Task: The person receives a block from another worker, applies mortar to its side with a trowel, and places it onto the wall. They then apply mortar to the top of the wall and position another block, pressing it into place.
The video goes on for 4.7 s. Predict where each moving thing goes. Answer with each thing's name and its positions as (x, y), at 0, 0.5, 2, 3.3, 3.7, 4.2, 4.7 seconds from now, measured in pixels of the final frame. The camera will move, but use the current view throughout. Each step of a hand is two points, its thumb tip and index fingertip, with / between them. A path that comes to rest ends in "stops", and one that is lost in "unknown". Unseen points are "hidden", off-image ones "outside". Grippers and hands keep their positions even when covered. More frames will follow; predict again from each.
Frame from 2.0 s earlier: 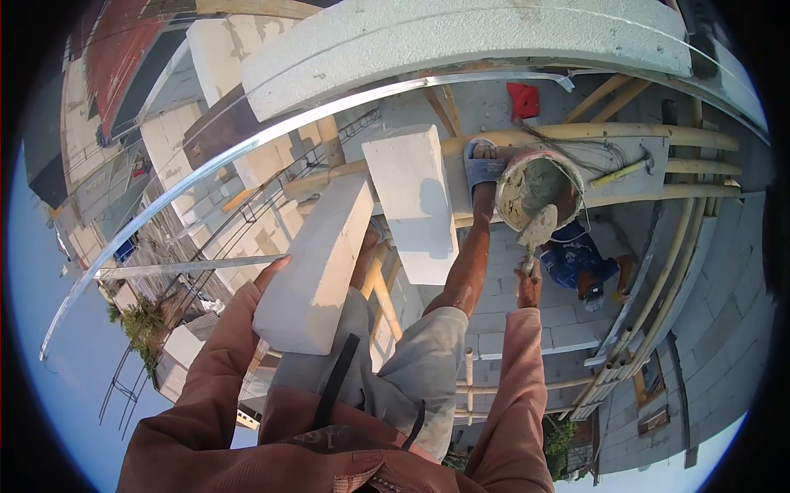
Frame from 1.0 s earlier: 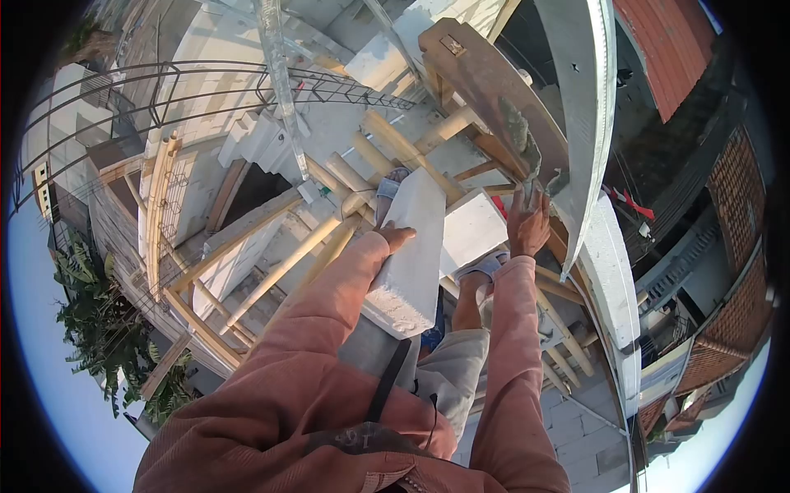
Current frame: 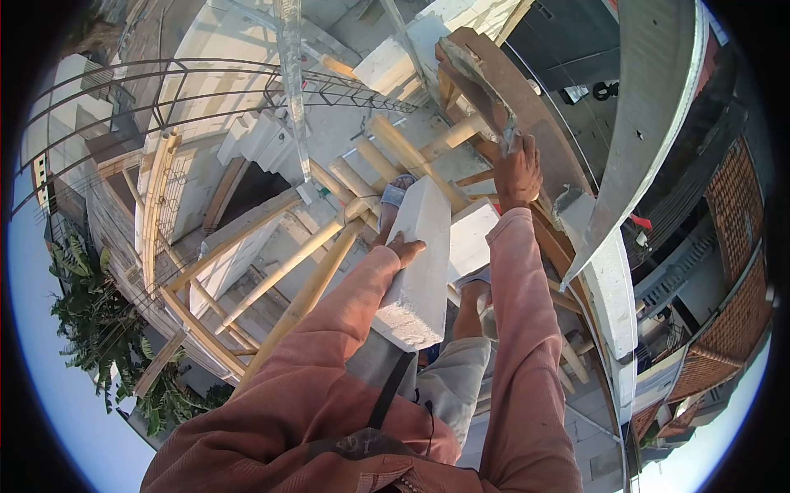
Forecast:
white concrete block: (416, 265) (414, 267) (435, 270) (410, 263) stops
mortar trowel: (491, 105) (517, 145) (507, 316) (508, 252) (536, 167) (550, 191) (540, 243)
left hand: (426, 248)/(399, 237) (422, 244)/(409, 240) (442, 257)/(426, 262) (418, 236)/(415, 245) (414, 240)/(408, 241) (423, 237)/(413, 237) (420, 236)/(415, 244)
right hand: (505, 151)/(516, 136) (513, 179)/(528, 167) (500, 323)/(487, 326) (506, 297)/(509, 290) (532, 202)/(547, 195) (534, 226)/(551, 222) (525, 258)/(537, 258)

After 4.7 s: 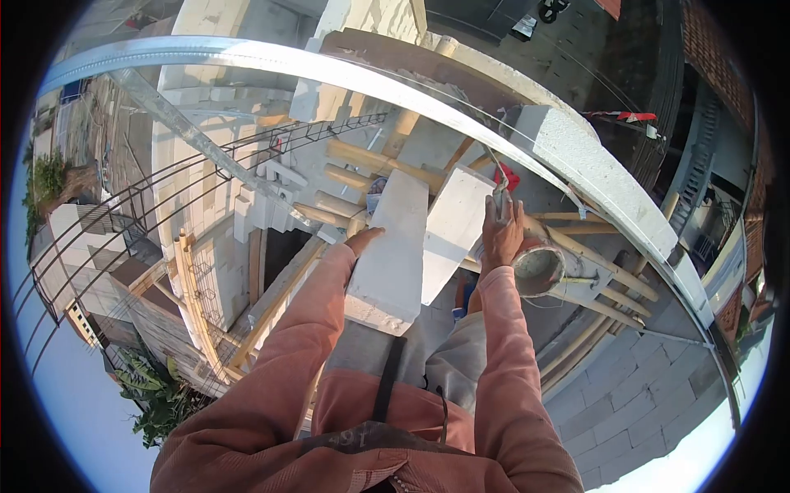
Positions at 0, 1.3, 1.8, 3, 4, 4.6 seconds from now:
mortar trowel: (500, 179) (530, 272) (535, 297) (491, 128) (369, 108) (334, 77)
right hand: (490, 201)/(506, 194) (527, 282)/(518, 290) (525, 311)/(518, 321) (479, 177)/(499, 170) (377, 140)/(389, 155) (345, 104)/(360, 111)

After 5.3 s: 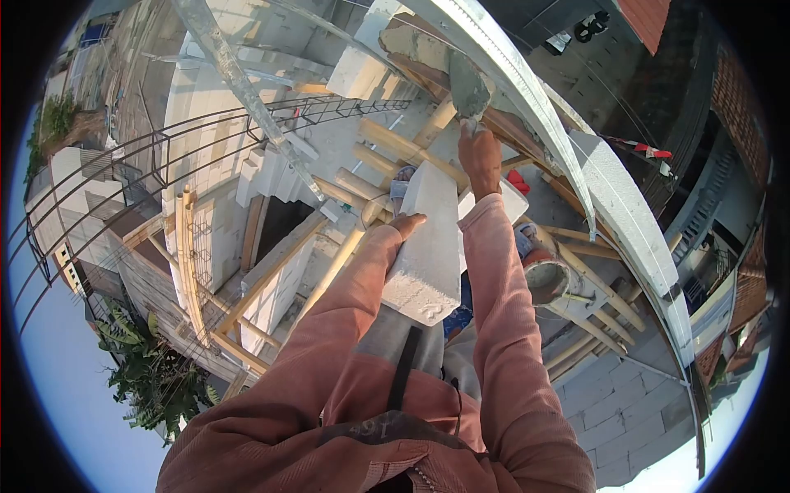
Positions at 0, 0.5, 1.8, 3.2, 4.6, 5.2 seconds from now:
white concrete block: (426, 246) (421, 242) (414, 262) (407, 267) (445, 242) (435, 242)
mortar trowel: (468, 90) (516, 158) (444, 102) (407, 36) (534, 285) (541, 312)
left hand: (425, 217)/(416, 220) (420, 215)/(420, 222) (422, 216)/(410, 213) (415, 213)/(409, 216) (449, 218)/(438, 228) (438, 216)/(429, 228)
right hand: (464, 125)/(473, 130) (507, 165)/(507, 172) (447, 122)/(426, 132) (400, 83)/(409, 89) (525, 297)/(519, 302) (528, 331)/(522, 337)

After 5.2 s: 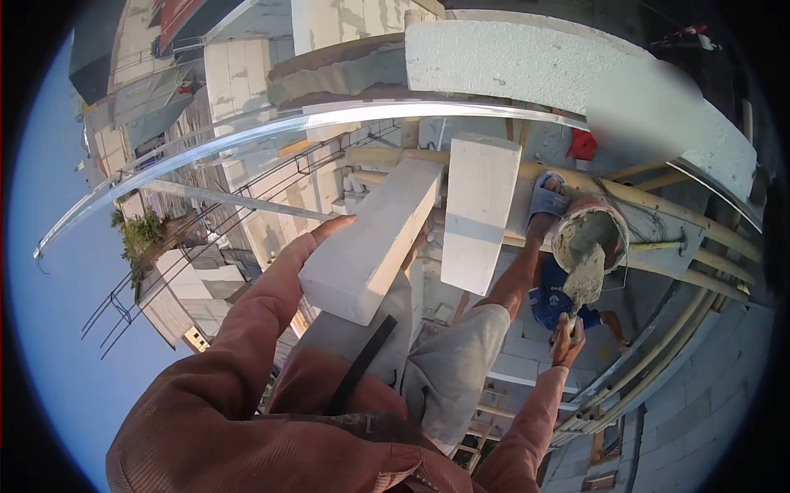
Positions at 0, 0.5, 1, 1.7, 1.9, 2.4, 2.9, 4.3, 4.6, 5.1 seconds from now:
white concrete block: (373, 240) (379, 242) (373, 242) (377, 241) (374, 242) (365, 242) (385, 243) (417, 245) (420, 248) (398, 231)
mortar trowel: (583, 283) (342, 143) (314, 98) (333, 91) (343, 90) (463, 224) (601, 252) (590, 275) (594, 283) (440, 324)
left hand: (354, 216)/(368, 229) (363, 214)/(380, 220) (358, 217)/(373, 228) (361, 214)/(377, 224) (359, 217)/(376, 224) (352, 218)/(371, 228) (372, 218)/(385, 231) (413, 211)/(420, 222) (420, 210)/(427, 219) (387, 197)/(401, 204)
right hand: (565, 315)/(564, 324) (376, 178)/(393, 171) (326, 115)/(336, 99) (368, 133)/(378, 114) (378, 138)/(392, 117) (486, 278)/(499, 268) (584, 264)/(588, 269) (550, 284)/(553, 278) (558, 295)/(562, 289) (477, 329)/(489, 308)

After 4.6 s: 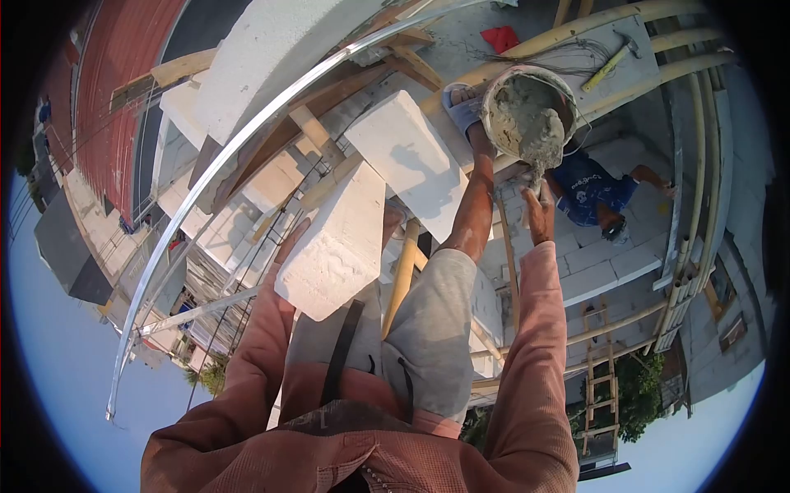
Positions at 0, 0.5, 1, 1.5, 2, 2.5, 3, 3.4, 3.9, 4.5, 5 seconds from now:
white concrete block: (336, 244) (327, 242) (312, 246) (309, 255) (297, 256) (325, 238) (303, 252) (309, 243) (295, 253) (200, 451) hidden
mortar trowel: (542, 148) (323, 303) (291, 282) (352, 244) (508, 137) (220, 343) hidden hidden hidden hidden hidden
left hand: (308, 216)/(327, 217) (296, 223)/(318, 219) (289, 228)/(309, 226) (281, 239)/(301, 235) (264, 241)/(284, 235) (286, 235)/(316, 228) (279, 245)/(308, 236) (287, 252)/(314, 244) (334, 275)/(314, 265) (244, 301)/(240, 287) (219, 165)/(236, 151)
right hand: (528, 189)/(532, 180) (415, 283)/(400, 256) (386, 242)/(349, 228) (437, 222)/(409, 201) (531, 172)/(554, 154) (262, 375)/(249, 364) (298, 287)/(281, 264) (307, 265)/(288, 242) (307, 271)/(298, 252) unknown

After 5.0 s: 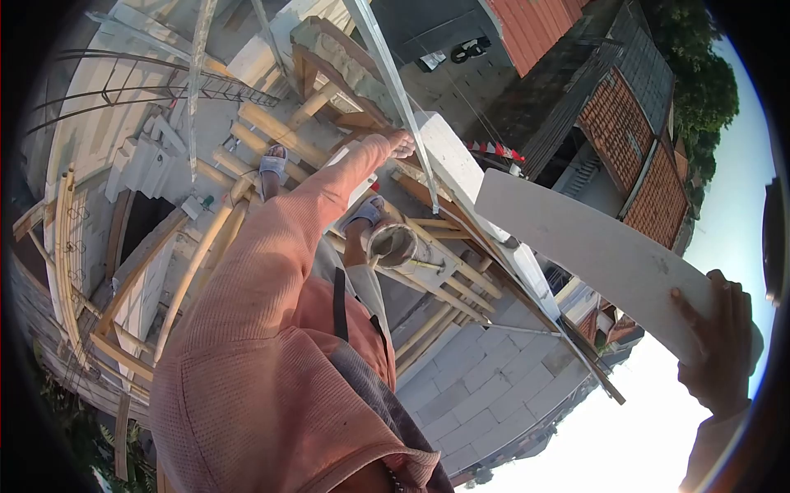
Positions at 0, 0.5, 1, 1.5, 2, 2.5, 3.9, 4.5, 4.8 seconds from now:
white concrete block: (599, 256) (579, 68) (437, 29) (368, 19) (363, 52) (356, 59) (338, 46) stops
left hand: (407, 129)/(410, 139) (379, 24)/(386, 21) (337, 31)/(354, 37) (301, 3)/(301, 5) (293, 11)/(295, 9) (294, 21)/(296, 20) (284, 27)/(286, 26) (275, 30)/(279, 28) (274, 24)/(274, 28)
right hand: (697, 347)/(684, 294) (698, 182)/(681, 87) (535, 67)/(502, 11) (415, 62)/(412, 25) (374, 70)/(380, 37) (375, 89)/(378, 59) (387, 114)/(380, 72) stops

